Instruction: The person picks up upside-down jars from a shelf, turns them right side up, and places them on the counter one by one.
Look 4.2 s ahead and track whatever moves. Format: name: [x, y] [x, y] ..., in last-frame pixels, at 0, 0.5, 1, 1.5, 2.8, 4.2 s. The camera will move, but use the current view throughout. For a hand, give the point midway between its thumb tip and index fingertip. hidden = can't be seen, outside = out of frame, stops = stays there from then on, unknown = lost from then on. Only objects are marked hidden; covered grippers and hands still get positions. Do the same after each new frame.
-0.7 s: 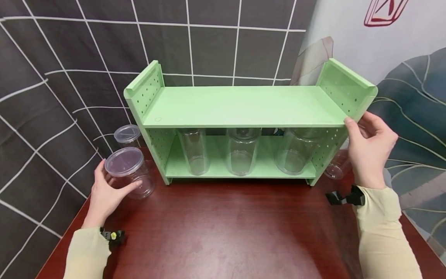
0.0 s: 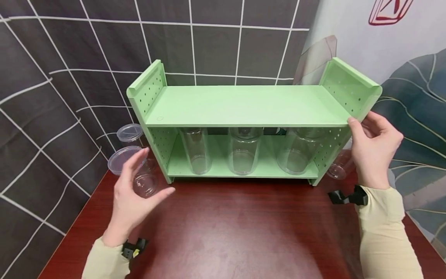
large wide clear plastic jar: [300, 149] [300, 149] [300, 149] [300, 149] [300, 153] [269, 185]
left hand: [160, 171] [213, 183] [274, 189] [293, 167] [295, 158] [259, 191]

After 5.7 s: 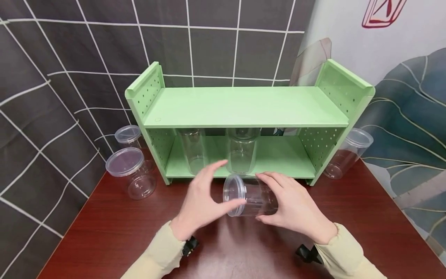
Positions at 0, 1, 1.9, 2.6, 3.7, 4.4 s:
large wide clear plastic jar: [251, 195] [291, 178] [381, 168] [386, 182] [365, 177] [364, 177]
left hand: [237, 180] [148, 117] [144, 113] [144, 113] unknown
right hand: [260, 197] [298, 184] [389, 176] [395, 185] [387, 172] [318, 169]

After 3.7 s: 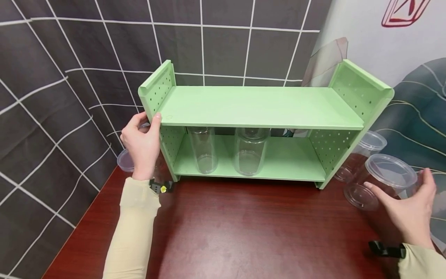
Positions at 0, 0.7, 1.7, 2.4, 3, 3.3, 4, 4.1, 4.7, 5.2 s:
medium clear plastic jar: [250, 150] [250, 150] [250, 150] [251, 150] [251, 151] [252, 152] [263, 165] [264, 168] [264, 174] [256, 183]
right hand: [403, 178] [330, 172] [268, 161] [258, 153] [256, 153] [257, 156] [272, 170] [273, 173] [274, 177] [265, 180]

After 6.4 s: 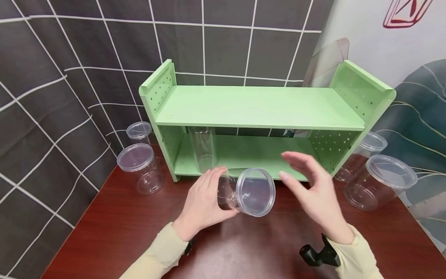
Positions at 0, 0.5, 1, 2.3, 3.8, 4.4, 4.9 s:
medium clear plastic jar: [245, 191] [251, 189] [263, 191] [306, 192] stops
left hand: [236, 190] [243, 194] [260, 200] [303, 201] [207, 159] [199, 158] [204, 158]
right hand: [287, 164] [375, 129] [377, 114] unknown

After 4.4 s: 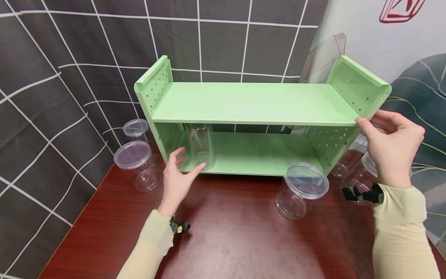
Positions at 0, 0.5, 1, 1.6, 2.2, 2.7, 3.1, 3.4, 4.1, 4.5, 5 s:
slim clear plastic jar: [201, 146] [201, 146] [199, 147] [194, 154] [198, 161] [212, 163] [225, 171] [230, 178] [217, 181] [224, 177] [232, 179]
left hand: [196, 155] [202, 155] [204, 155] [198, 169] [199, 175] [204, 178] [214, 183] [216, 186] [210, 174] [228, 173] [211, 153]
right hand: [370, 114] [370, 114] [369, 114] [369, 114] [378, 110] [353, 117] [265, 163] [254, 175] [242, 188] [230, 190] [233, 191]

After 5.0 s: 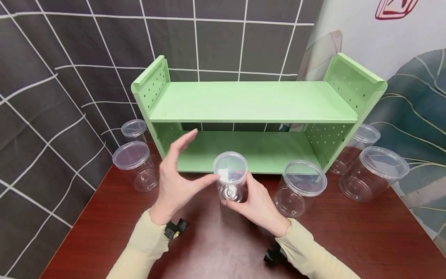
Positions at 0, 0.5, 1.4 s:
left hand: [209, 152] [153, 118] [148, 106]

